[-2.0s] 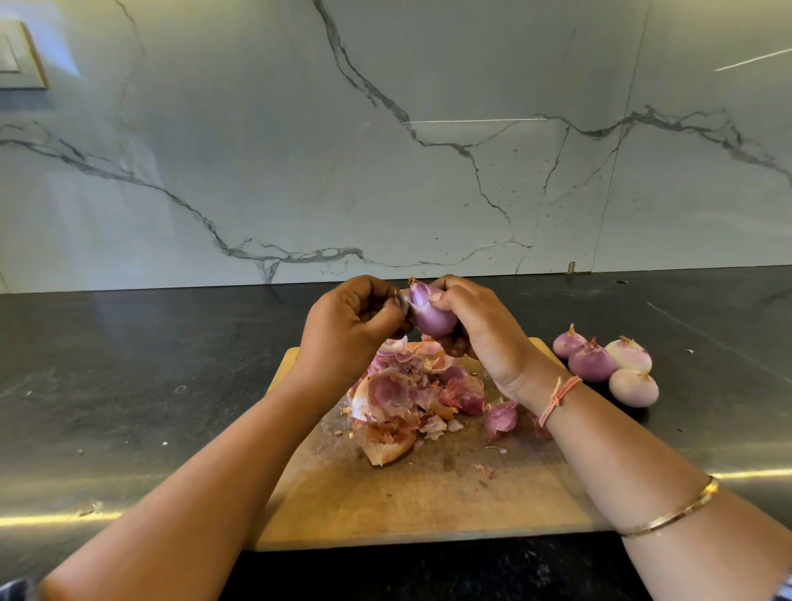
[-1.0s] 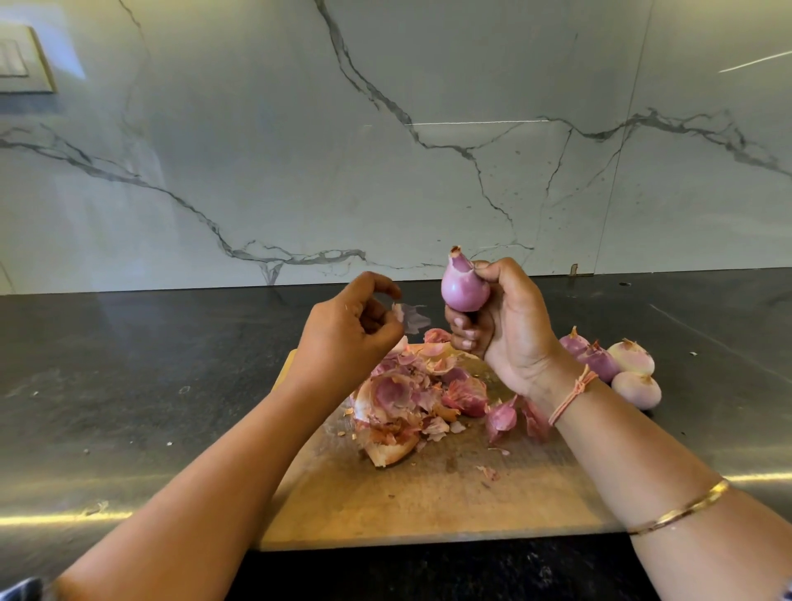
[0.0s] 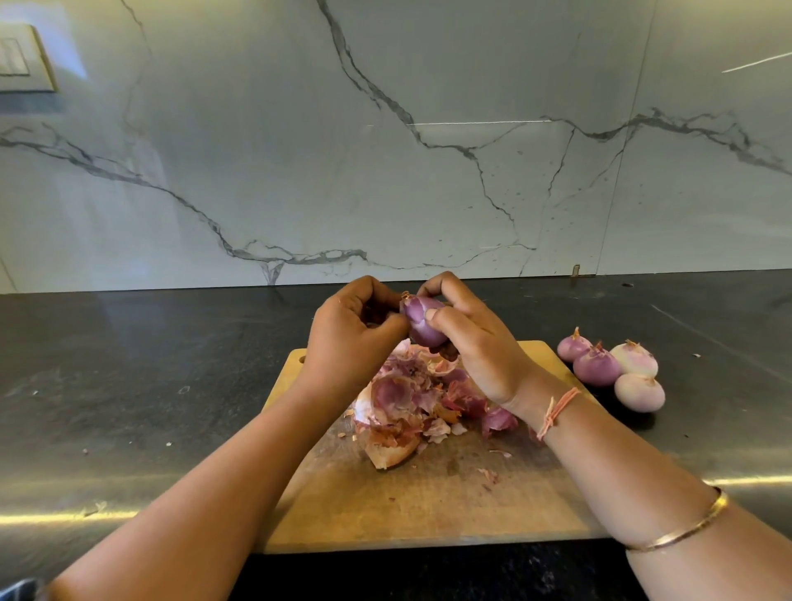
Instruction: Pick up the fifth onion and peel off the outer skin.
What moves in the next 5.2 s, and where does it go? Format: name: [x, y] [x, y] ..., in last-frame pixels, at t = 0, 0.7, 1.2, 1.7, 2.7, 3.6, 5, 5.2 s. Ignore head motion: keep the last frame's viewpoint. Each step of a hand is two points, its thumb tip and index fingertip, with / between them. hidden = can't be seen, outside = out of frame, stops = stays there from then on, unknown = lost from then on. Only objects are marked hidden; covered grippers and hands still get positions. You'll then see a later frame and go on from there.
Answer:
small purple onion: [426, 320] [429, 324] [409, 305] [419, 302] [420, 308] [424, 301] [423, 319] [424, 315]
left hand: [409, 313]/[409, 312] [407, 313]/[409, 315] [382, 295]/[384, 303] [388, 299]/[397, 299] [395, 307]/[408, 302] [411, 304]/[410, 303] [400, 317]/[405, 318] [397, 312]/[404, 318]
right hand: [425, 307]/[414, 308] [425, 311]/[420, 320] [389, 331]/[397, 270] [417, 306]/[399, 285] [404, 327]/[403, 287] [415, 316]/[400, 285] [411, 337]/[392, 316] [416, 333]/[394, 308]

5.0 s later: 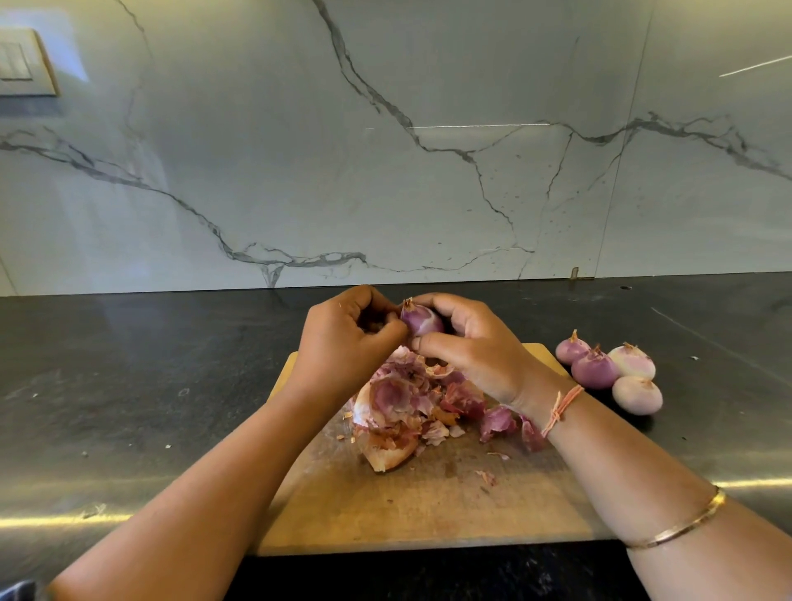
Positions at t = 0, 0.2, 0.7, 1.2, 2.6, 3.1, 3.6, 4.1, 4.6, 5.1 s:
small purple onion: [421, 322] [422, 318] [427, 307] [419, 309] [426, 309] [417, 314] [417, 309] [421, 306] [428, 305] [419, 314]
left hand: [398, 320]/[403, 321] [395, 315]/[403, 321] [390, 310]/[402, 302] [410, 313]/[408, 310] [405, 307]/[408, 312] [406, 316]/[401, 315] [393, 311]/[397, 310] [397, 310]/[399, 313] [411, 308]/[411, 307] [410, 319]/[408, 317]
right hand: [409, 340]/[391, 319] [414, 335]/[392, 310] [430, 323]/[411, 299] [410, 321]/[395, 302] [422, 301]/[400, 296] [416, 318]/[396, 300] [420, 298]/[402, 275] [408, 313]/[400, 293] [421, 302]/[411, 292] [411, 329]/[406, 301]

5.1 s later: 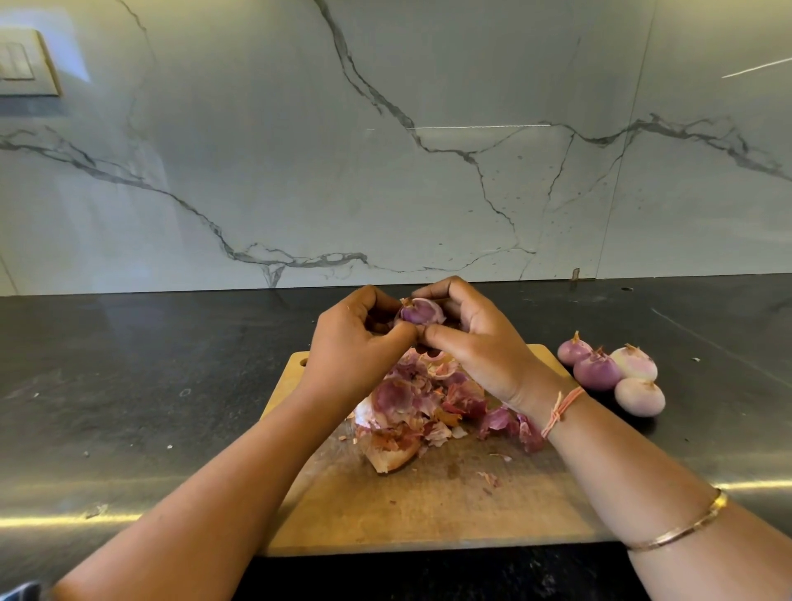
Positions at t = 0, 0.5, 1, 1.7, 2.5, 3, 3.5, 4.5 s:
left hand: [413, 319]/[410, 318] [400, 318]/[406, 316] [423, 308]/[420, 312] [398, 310]/[404, 323] [391, 310]/[406, 318] [432, 312]/[422, 327] [419, 317]/[417, 326] [414, 313]/[424, 315]
right hand: [414, 330]/[408, 301] [431, 314]/[409, 303] [428, 315]/[403, 305] [428, 315]/[401, 303] [432, 303]/[407, 302] [436, 299]/[408, 295] [407, 311]/[396, 298] [413, 310]/[396, 300]

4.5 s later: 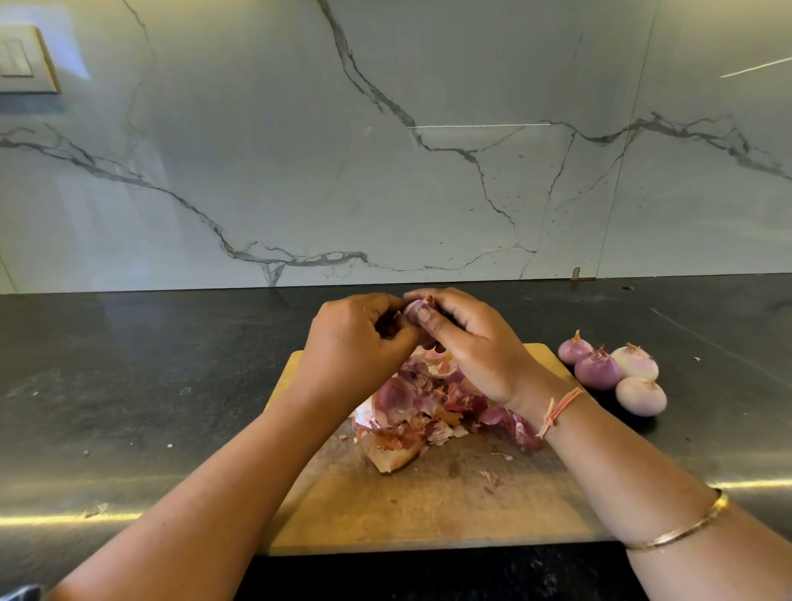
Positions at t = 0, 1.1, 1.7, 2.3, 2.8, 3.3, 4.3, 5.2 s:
left hand: [415, 313]/[425, 314] [430, 312]/[421, 298] [396, 307]/[403, 306] [427, 306]/[421, 297] [397, 302]/[406, 313] [404, 303]/[421, 321] [412, 318]/[419, 294] [391, 308]/[408, 298]
right hand: [414, 310]/[398, 299] [422, 304]/[402, 297] [419, 310]/[397, 306] [425, 309]/[407, 300] [422, 311]/[403, 306] [434, 299]/[423, 287] [421, 326]/[403, 286] [422, 313]/[408, 281]

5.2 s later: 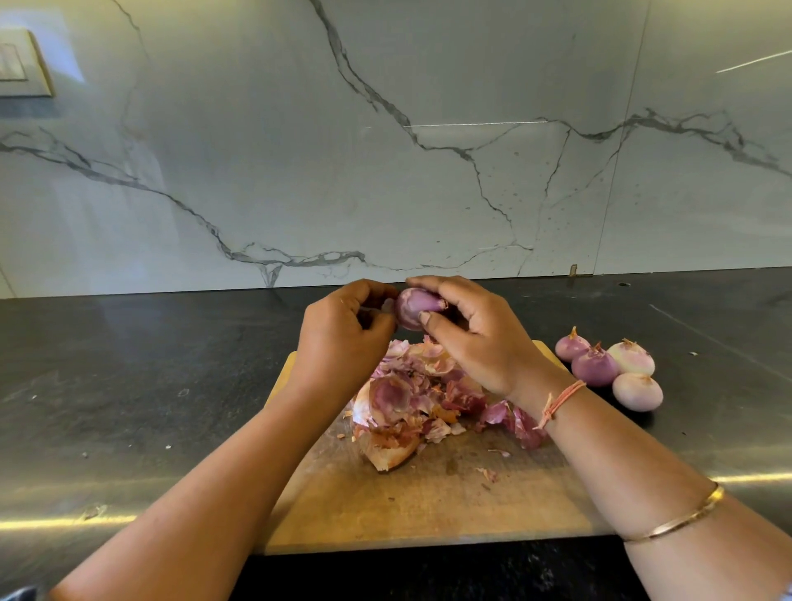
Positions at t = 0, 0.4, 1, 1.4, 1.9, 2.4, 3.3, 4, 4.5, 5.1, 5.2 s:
small purple onion: [418, 307] [423, 310] [417, 318] [418, 318] [422, 318] [422, 321] [430, 307] [440, 313] [446, 321] [443, 312] [442, 311]
left hand: [387, 307]/[404, 297] [401, 296]/[406, 297] [417, 314]/[403, 307] [414, 312]/[404, 309] [394, 312]/[402, 307] [414, 314]/[403, 314] [400, 320]/[401, 332] [398, 312]/[415, 299] [395, 312]/[413, 302] [410, 324]/[420, 336] [414, 328]/[413, 332]
right hand: [419, 311]/[404, 279] [421, 320]/[408, 281] [414, 333]/[395, 303] [411, 332]/[393, 306] [419, 329]/[400, 302] [418, 330]/[402, 303] [432, 303]/[415, 292] [431, 303]/[418, 298] [436, 306]/[430, 315] [439, 306]/[423, 297] [432, 305]/[421, 292]

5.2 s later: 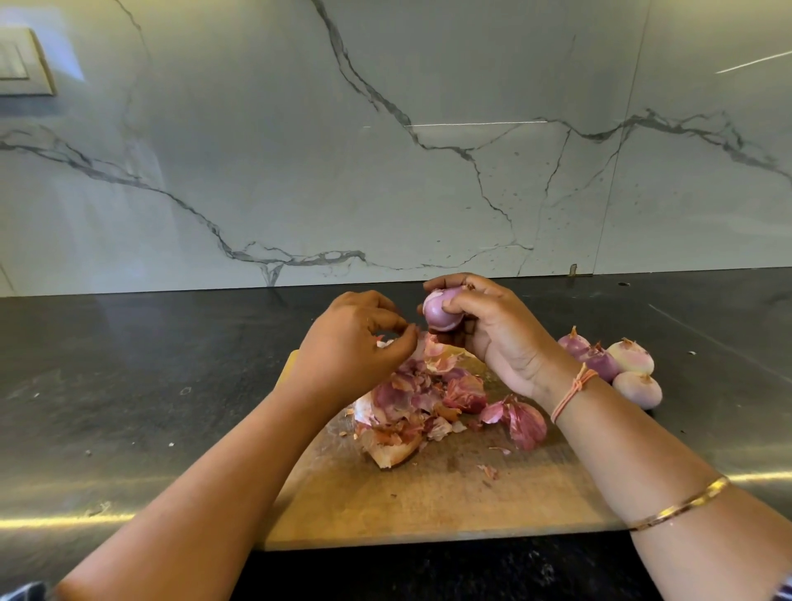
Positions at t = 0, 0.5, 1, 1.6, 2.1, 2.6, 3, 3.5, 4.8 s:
small purple onion: [443, 310] [433, 318] [426, 321] [435, 305] [429, 299] [420, 308] [417, 312] [419, 310] [426, 311]
left hand: [415, 327]/[414, 331] [426, 317]/[420, 307] [392, 304]/[405, 308] [375, 292]/[383, 299] [410, 312]/[414, 297] [416, 315]/[408, 303] [393, 311]/[398, 305] [416, 311]/[418, 302] [430, 321]/[417, 303]
right hand: [434, 304]/[422, 292] [415, 321]/[412, 305] [423, 324]/[410, 306] [438, 311]/[419, 281] [428, 296]/[425, 281] [409, 314]/[420, 295] [414, 318]/[418, 297] [413, 309]/[405, 297] [418, 306]/[418, 296]

